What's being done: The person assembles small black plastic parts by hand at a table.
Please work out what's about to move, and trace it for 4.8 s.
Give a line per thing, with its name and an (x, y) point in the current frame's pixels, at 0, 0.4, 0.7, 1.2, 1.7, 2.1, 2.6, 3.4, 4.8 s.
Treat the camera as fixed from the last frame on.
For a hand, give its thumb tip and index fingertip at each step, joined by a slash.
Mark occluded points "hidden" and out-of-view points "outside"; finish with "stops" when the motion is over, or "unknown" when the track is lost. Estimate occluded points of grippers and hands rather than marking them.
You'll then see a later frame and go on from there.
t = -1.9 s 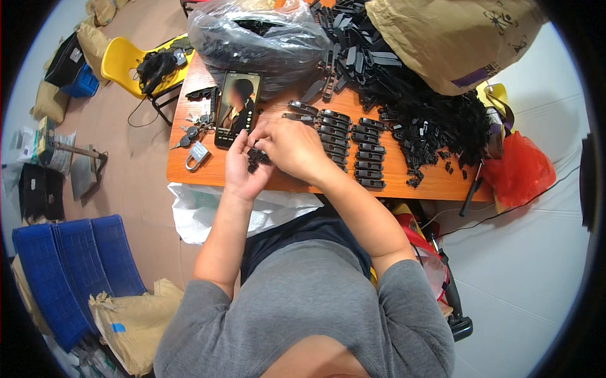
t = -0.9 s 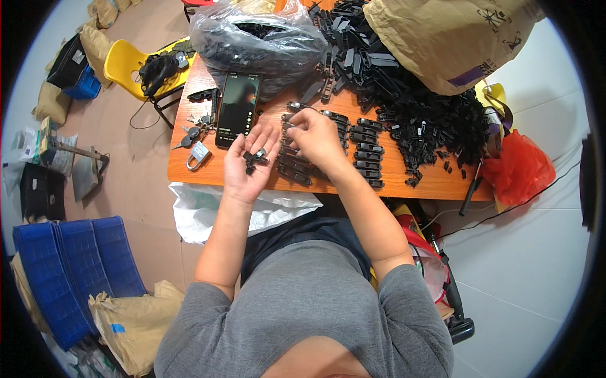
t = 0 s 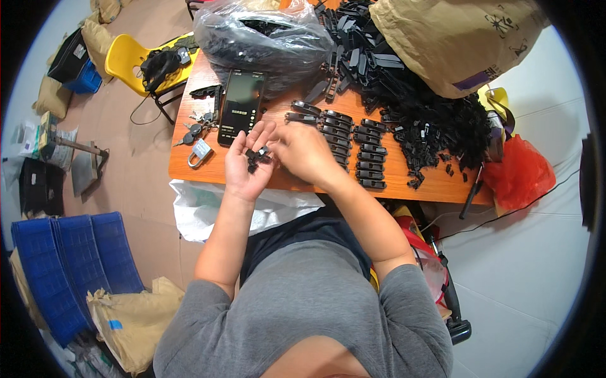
handful of small black plastic parts: (257, 158) (262, 159) (264, 161) (247, 164) (248, 162) (258, 161) (297, 154) (329, 167) (237, 176)
left hand: (241, 134)/(262, 123) (251, 133)/(270, 124) (252, 136)/(272, 128) (235, 142)/(252, 131) (237, 141)/(253, 130) (245, 136)/(263, 128) (289, 129)/(313, 124) (324, 135)/(352, 134) (221, 148)/(240, 135)
right hand: (275, 147)/(275, 141) (280, 143)/(282, 137) (285, 139)/(286, 135) (296, 135)/(296, 134) (298, 136)/(296, 137) (269, 160)/(273, 151) (334, 163)/(334, 145) (359, 158)/(359, 144) (291, 146)/(294, 147)

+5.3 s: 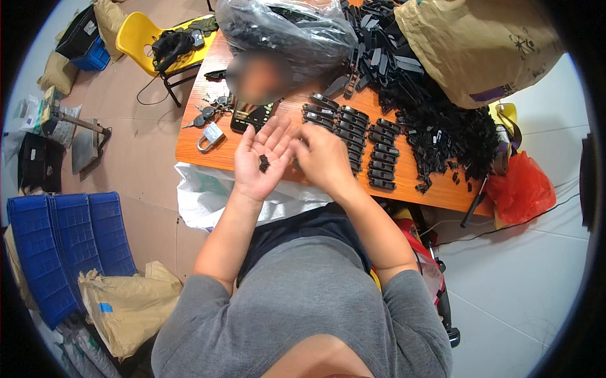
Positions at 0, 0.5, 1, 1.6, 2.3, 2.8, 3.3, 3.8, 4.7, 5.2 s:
handful of small black plastic parts: (263, 163) (273, 169) (276, 174) (245, 172) (251, 172) (260, 171) hidden hidden hidden hidden
left hand: (249, 128)/(277, 118) (260, 128)/(291, 120) (265, 130)/(295, 123) (230, 135)/(253, 124) (236, 134)/(259, 124) (246, 131)/(273, 121) (243, 128)/(269, 117) (243, 132)/(264, 124) (247, 142)/(260, 136) (315, 179)/(318, 129)
right hand: (294, 144)/(297, 137) (294, 156)/(300, 151) (299, 155)/(304, 145) (310, 149)/(310, 148) (304, 148)/(303, 149) (268, 173)/(269, 165) (273, 178)/(275, 170) (301, 160)/(299, 159) (303, 160)/(310, 160) (437, 190)/(439, 191)

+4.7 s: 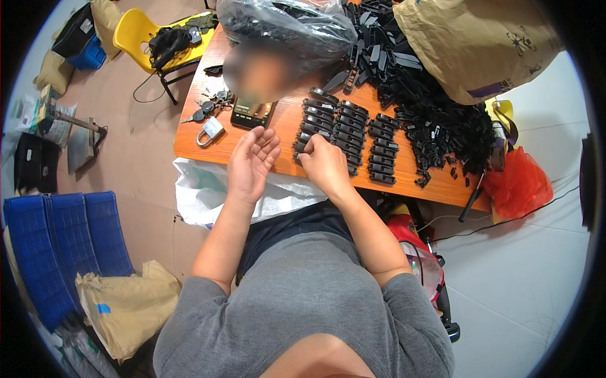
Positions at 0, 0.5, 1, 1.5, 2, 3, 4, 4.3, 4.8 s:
hammer with black handle: (475, 192) (475, 192) (478, 188) (482, 194) (463, 199) (425, 152) (422, 157) (431, 156) (420, 152)
left hand: (248, 136)/(260, 130) (315, 173)/(319, 123) (349, 183)/(365, 140) (352, 178)/(366, 134) (368, 203)/(381, 168) (412, 113)/(409, 107) (409, 115)/(410, 108) (418, 116)/(420, 107) (411, 123)/(403, 116)
right hand: (304, 154)/(310, 154) (436, 184)/(438, 185) (468, 195)/(478, 197) (478, 200)/(480, 201) (468, 185)/(459, 181) (399, 126)/(403, 130) (388, 138)/(396, 140) (400, 137)/(406, 136) (390, 131)/(390, 141)

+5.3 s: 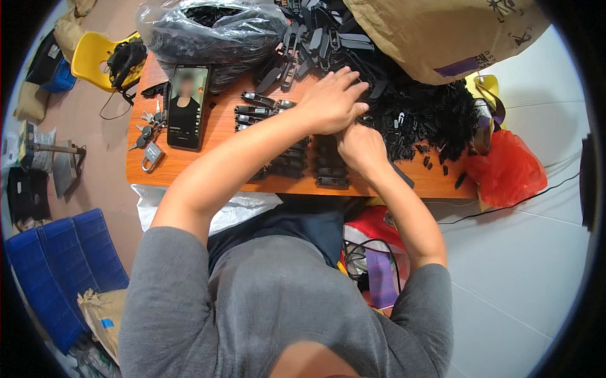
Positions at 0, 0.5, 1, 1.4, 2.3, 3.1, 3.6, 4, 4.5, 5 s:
hammer with black handle: (373, 151) (374, 159) (375, 171) (373, 176) (380, 166) (376, 175) (376, 180) (376, 196) (376, 203) (379, 212)
left hand: (362, 105)/(363, 81) (365, 110)/(365, 84) (371, 129)/(366, 106) (373, 133)/(375, 104) (374, 115)/(373, 88) (373, 122)/(372, 93) (370, 126)/(367, 95) (367, 138)/(363, 106) (365, 147)/(361, 114) (372, 161)/(371, 127)
right hand: (337, 128)/(346, 136) (339, 135)/(347, 142) (343, 149)/(348, 155) (345, 153)/(349, 157) (342, 140)/(347, 144) (339, 142)/(347, 151) (335, 155)/(344, 162) (337, 165)/(348, 174) (337, 177)/(347, 182) (343, 189)/(351, 196)

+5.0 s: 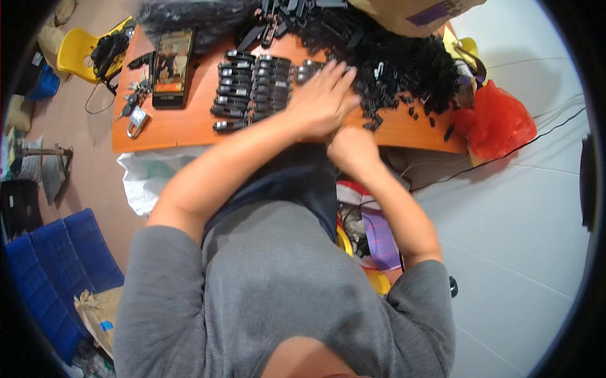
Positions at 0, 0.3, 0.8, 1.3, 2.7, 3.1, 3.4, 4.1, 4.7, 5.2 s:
hammer with black handle: (369, 160) (367, 160) (325, 77) (323, 80) (321, 83) (323, 68) (320, 76) (323, 76) (326, 84) (326, 92)
left hand: (355, 101)/(350, 73) (354, 105)/(352, 74) (309, 27)/(303, 10) (306, 30)/(305, 10) (316, 39)/(305, 37) (317, 25)/(307, 26) (309, 30)/(298, 34) (312, 23)/(300, 31) (308, 27)/(295, 35) (302, 34)/(289, 43)
right hand: (330, 139)/(339, 146) (326, 135)/(334, 143) (281, 53)/(293, 60) (283, 64)/(290, 70) (279, 65)/(285, 67) (280, 47)/(289, 51) (281, 61)/(294, 67) (279, 60)/(297, 69) (280, 68)/(290, 73) (272, 76)/(290, 83)

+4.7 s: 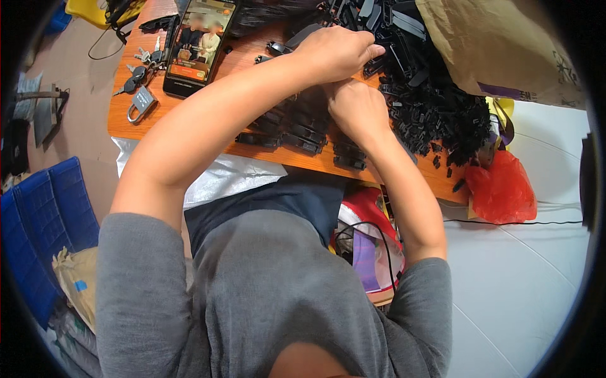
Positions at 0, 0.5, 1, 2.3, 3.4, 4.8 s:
hammer with black handle: (374, 123) (373, 133) (370, 142) (365, 169) (366, 126) (340, 98)
left hand: (381, 52)/(359, 52) (373, 60)/(351, 60) (377, 67)/(355, 65) (359, 98)/(338, 99) (374, 66)/(348, 57) (325, 16)/(303, 21)
right hand: (330, 85)/(338, 92) (320, 94)/(335, 105) (320, 103)/(333, 112) (308, 135)/(329, 147) (312, 90)/(328, 94) (283, 67)/(300, 77)

